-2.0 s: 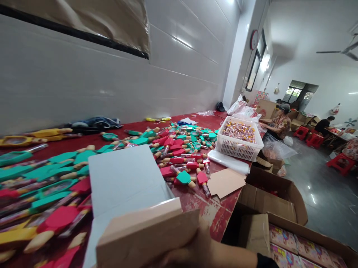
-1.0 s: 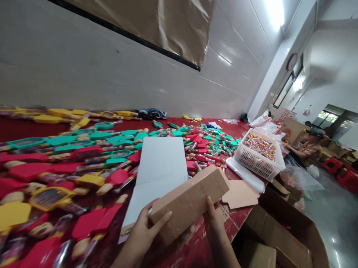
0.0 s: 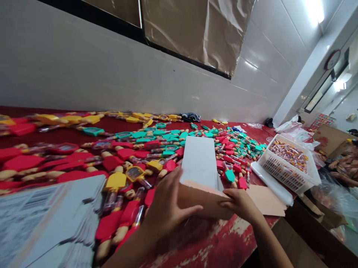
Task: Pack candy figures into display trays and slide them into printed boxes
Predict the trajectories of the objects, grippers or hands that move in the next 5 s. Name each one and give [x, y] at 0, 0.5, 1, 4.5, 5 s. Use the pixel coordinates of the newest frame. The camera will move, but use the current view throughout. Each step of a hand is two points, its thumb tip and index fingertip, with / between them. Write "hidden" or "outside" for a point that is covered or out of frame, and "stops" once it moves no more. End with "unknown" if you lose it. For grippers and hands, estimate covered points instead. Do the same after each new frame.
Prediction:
brown cardboard tray insert: [205, 201] [210, 169] [203, 198] hidden hidden
left hand: [197, 198]/[178, 168] [201, 177]/[192, 162] [194, 202]/[184, 187] unknown
right hand: [221, 200]/[223, 201] [220, 175]/[229, 163] [219, 202]/[225, 179] unknown

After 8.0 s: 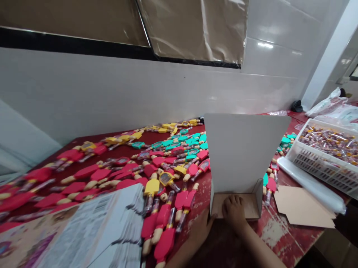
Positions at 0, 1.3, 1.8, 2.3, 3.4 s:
brown cardboard tray insert: [238, 206] [221, 239] [210, 245] stops
printed display box with white lid: [239, 171] [245, 173] [255, 165] [255, 166] [226, 161]
red candy figure with clear tube: [163, 217] [163, 252] [231, 216] [222, 215] [233, 218]
left hand: [213, 215]/[210, 207] [182, 241]/[185, 234] [215, 199]/[217, 190] [214, 200]/[219, 196] [231, 217]/[233, 211]
right hand: [225, 206]/[226, 204] [207, 259]/[207, 230] [236, 206]/[242, 209] [221, 209]/[224, 211] [262, 199]/[263, 186]

